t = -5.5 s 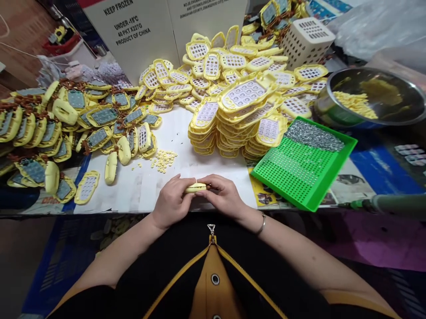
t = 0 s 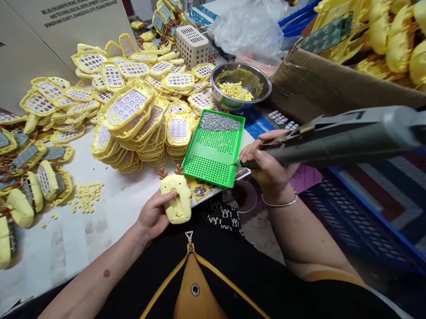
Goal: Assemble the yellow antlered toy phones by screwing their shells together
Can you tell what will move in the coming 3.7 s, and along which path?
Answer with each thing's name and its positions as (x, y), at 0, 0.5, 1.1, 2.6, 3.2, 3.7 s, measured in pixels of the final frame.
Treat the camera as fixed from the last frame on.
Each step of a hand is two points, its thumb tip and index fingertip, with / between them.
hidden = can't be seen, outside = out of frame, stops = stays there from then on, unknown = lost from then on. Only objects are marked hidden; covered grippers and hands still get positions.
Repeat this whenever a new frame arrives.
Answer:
yellow antlered toy phone: (176, 198) (176, 197) (176, 200) (176, 210) (175, 207) (175, 207)
grey electric screwdriver: (336, 140) (316, 136) (320, 145) (260, 183) (327, 143) (310, 135)
left hand: (178, 192)/(180, 181) (179, 192)/(183, 182) (183, 195)/(182, 186) (184, 205)/(187, 194) (183, 200)/(183, 190) (183, 201)/(183, 191)
right hand: (255, 151)/(261, 139) (244, 149)/(252, 137) (261, 154)/(267, 144) (179, 220)/(183, 206) (248, 158)/(252, 145) (243, 153)/(247, 142)

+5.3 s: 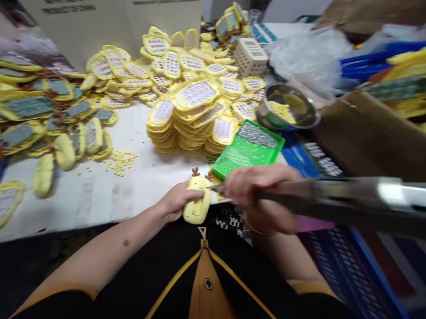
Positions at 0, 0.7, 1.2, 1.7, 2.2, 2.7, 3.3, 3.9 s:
yellow antlered toy phone: (197, 199) (198, 184) (199, 185) (196, 184) (195, 187) (193, 185) (196, 181) (196, 182)
grey electric screwdriver: (343, 200) (398, 171) (369, 164) (319, 227) (289, 243) (362, 254) (389, 174) (368, 162)
left hand: (212, 194)/(211, 187) (205, 183)/(201, 170) (207, 184)/(204, 173) (199, 178)/(197, 169) (200, 179)/(195, 171) (200, 180)/(195, 169) stops
right hand: (266, 204)/(266, 188) (307, 164)/(310, 158) (299, 162)/(304, 155) (248, 226)/(248, 211) (208, 228)/(213, 225) (243, 242)/(242, 227) (303, 165)/(308, 156) (297, 161)/(300, 153)

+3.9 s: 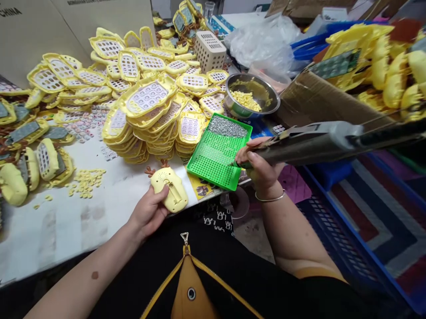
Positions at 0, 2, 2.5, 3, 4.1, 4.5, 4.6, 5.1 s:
yellow antlered toy phone: (169, 190) (168, 214) (143, 246) (135, 252) (4, 178) outside outside (30, 240)
grey electric screwdriver: (303, 144) hidden hidden hidden hidden hidden hidden (247, 184)
left hand: (170, 185)/(169, 173) (171, 211)/(168, 198) (142, 252)/(147, 224) (102, 316)/(124, 242) outside/(0, 162) outside outside outside/(12, 220)

